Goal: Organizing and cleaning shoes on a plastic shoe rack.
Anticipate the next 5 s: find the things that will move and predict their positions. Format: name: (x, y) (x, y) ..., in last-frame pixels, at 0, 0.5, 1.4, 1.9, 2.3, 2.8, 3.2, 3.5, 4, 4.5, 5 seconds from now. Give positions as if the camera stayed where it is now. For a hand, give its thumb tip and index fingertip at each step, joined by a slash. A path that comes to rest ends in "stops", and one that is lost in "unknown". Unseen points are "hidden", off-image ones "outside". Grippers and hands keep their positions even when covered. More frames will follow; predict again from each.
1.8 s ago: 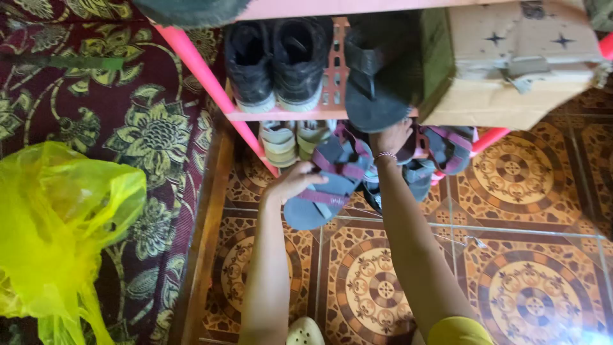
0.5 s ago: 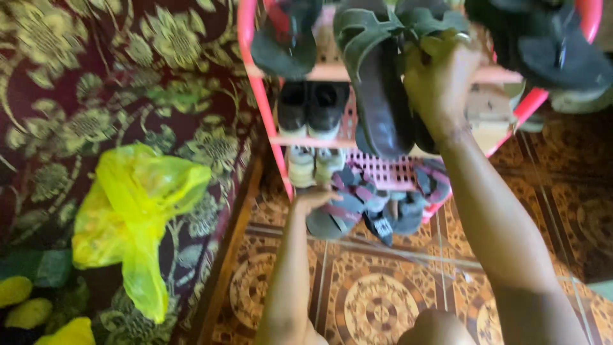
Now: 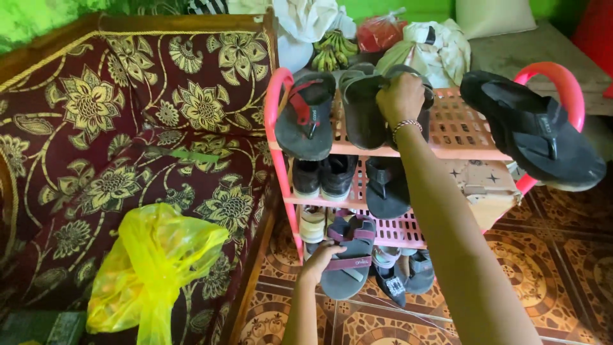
grey sandal with purple straps: (349, 257) (354, 256) (392, 219) (392, 214) (389, 207) (387, 214) (370, 206) (369, 206) (373, 202) (372, 194) (372, 194)
grey sandal with purple straps: (434, 226) (434, 226) (434, 226) (434, 226) (438, 223) (418, 219) (392, 208) (397, 207) (400, 206) (399, 194) (399, 194)
pair of dark green slides: (383, 105) (380, 104) (353, 112) (353, 112) (353, 112) (353, 112) (353, 112) hidden hidden hidden hidden
left hand: (344, 247)/(344, 247) (347, 243)/(350, 238) (374, 212)/(370, 206) (364, 196)/(365, 185) (376, 215)/(372, 194) (380, 242)/(377, 202) (371, 221)/(353, 197) (371, 229)/(362, 200) (359, 240)/(362, 207) (358, 235)/(361, 212) (356, 242)/(359, 239)
right hand: (385, 83)/(396, 86) (391, 95)/(396, 87) (432, 242)/(453, 240) (439, 241)/(432, 241) (441, 242)/(435, 241) (415, 243)/(430, 229) (395, 228)/(404, 211) (402, 226)/(410, 209) (404, 225)/(413, 209) (417, 223)/(418, 226) (432, 234)/(433, 239)

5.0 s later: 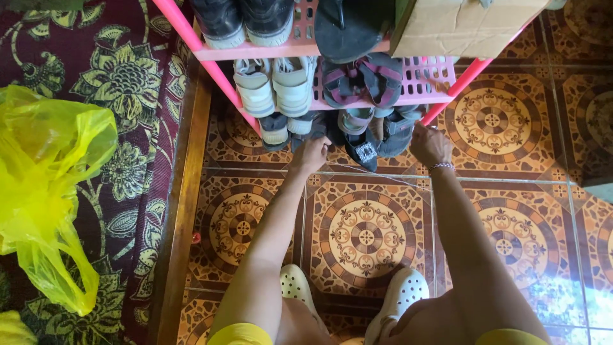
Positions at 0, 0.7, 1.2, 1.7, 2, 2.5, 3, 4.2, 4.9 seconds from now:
black pointed shoe with silver buckle: (362, 150) (362, 150) (350, 135) (344, 122) (342, 121) (344, 131) (350, 128) (342, 136) (358, 140)
dark slipper: (324, 127) (324, 127) (326, 126) (328, 127) (331, 138) (330, 137) (333, 140) (316, 132) (319, 120)
left hand: (326, 146)/(330, 143) (302, 159)/(304, 147) (331, 150)/(331, 133) (323, 138)/(320, 108) (333, 129)/(328, 121) (348, 107)/(334, 92) (335, 103)/(327, 94) (327, 147)/(308, 125) (329, 143)/(331, 126)
right hand: (417, 127)/(417, 133) (403, 134)/(409, 136) (354, 161)/(352, 143) (350, 151)/(360, 132) (353, 143)/(364, 125) (350, 154)/(356, 138) (366, 137)/(373, 134) (355, 142)/(364, 133) (362, 167)/(389, 141)

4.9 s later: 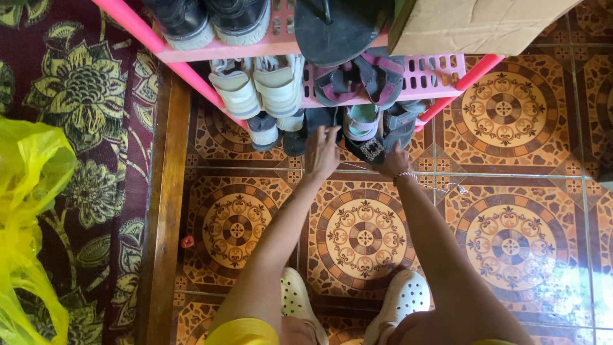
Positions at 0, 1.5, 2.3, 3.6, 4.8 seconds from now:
left hand: (333, 146)/(334, 128) (352, 140)/(355, 112) (325, 156)/(319, 149) (296, 144)/(272, 118) (293, 157)/(279, 129)
right hand: (369, 169)/(399, 138) (380, 160)/(387, 141) (377, 136)/(386, 143) (316, 137)/(322, 111) (311, 155)/(309, 127)

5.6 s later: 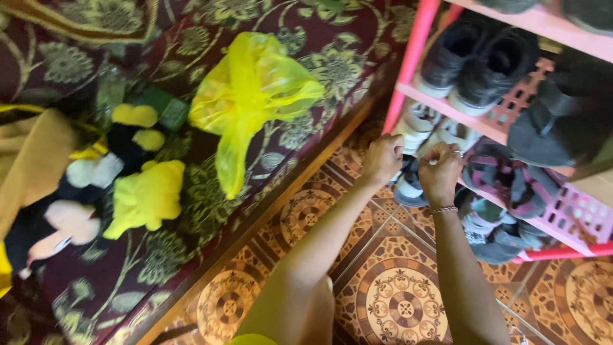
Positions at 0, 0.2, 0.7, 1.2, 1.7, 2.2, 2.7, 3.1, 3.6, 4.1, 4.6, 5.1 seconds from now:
left hand: (398, 151)/(398, 151) (392, 172)/(385, 139) (392, 145)/(375, 122) (366, 121)/(364, 110) (358, 124)/(356, 113) (362, 126)/(359, 114) (383, 155)/(380, 143) (392, 157)/(398, 154) (394, 157)/(397, 151) (409, 156)/(413, 150) (451, 94)/(453, 81) (466, 90)/(467, 74)
right hand: (431, 153)/(434, 157) (398, 156)/(405, 153) (380, 147)/(382, 136) (371, 130)/(369, 126) (360, 126)/(360, 126) (368, 112)/(370, 110) (376, 116)/(375, 112) (380, 128)/(379, 121) (446, 117)/(431, 116) (452, 94)/(445, 89) (490, 101)/(482, 96) (525, 102)/(516, 97)

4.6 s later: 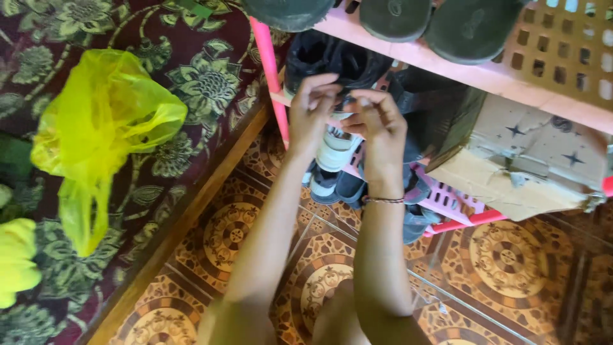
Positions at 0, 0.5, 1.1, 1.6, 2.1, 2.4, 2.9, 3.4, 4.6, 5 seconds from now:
pair of black sneakers: (335, 67) (335, 67) (345, 82) (341, 80) (350, 80) stops
black flip-flop: (417, 110) (417, 110) (419, 120) (419, 119) (440, 119) (431, 121) (421, 121) (425, 122) (417, 117) (417, 117)
cardboard box: (522, 158) (522, 158) (522, 158) (522, 158) (522, 158) (522, 158) (522, 158) (522, 158) (547, 161) (541, 161)
left hand: (333, 93)/(333, 79) (344, 89)/(342, 71) (354, 110)/(349, 79) (347, 94)/(346, 77) (417, 135)/(426, 115) (420, 131)/(427, 116) (398, 140)/(407, 125) (380, 139)/(391, 127) (473, 169)/(485, 122) (480, 182)/(489, 121)
right hand: (363, 101)/(356, 96) (395, 98)/(388, 93) (380, 137)/(444, 89) (381, 144)/(414, 86) (407, 134)/(454, 85) (400, 138)/(434, 85) (388, 140)/(401, 105) (381, 147)/(389, 112) outside outside

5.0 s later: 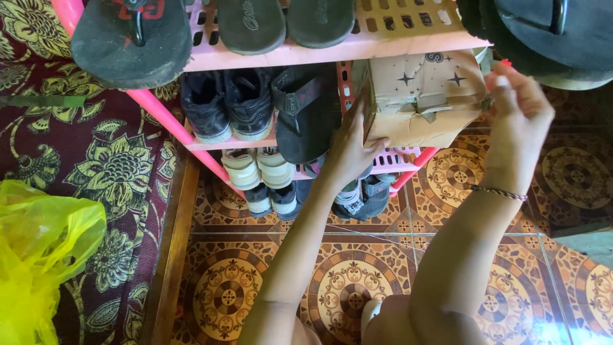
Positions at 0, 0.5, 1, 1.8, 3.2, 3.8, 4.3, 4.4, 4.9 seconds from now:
pair of black sneakers: (228, 103) (228, 103) (228, 103) (216, 108) (237, 110) (247, 105) (251, 107) (250, 107) (245, 107)
black flip-flop: (306, 112) (306, 112) (306, 112) (291, 118) (310, 116) (318, 116) (320, 120) (317, 122) (315, 125)
left hand: (389, 140)/(365, 86) (390, 132)/(368, 123) (392, 131)/(377, 101) (229, 107)/(191, 78) (260, 129)/(225, 100) (275, 143)/(224, 93) (270, 147)/(223, 101) (269, 145)/(221, 109) (263, 147)/(215, 97)
right hand: (503, 72)/(499, 65) (486, 77)/(493, 82) (491, 79)/(499, 79) (283, 114)/(286, 93) (312, 121)/(315, 93) (309, 117)/(297, 86) (306, 121)/(305, 85) (311, 119)/(312, 82) (326, 104)/(325, 81)

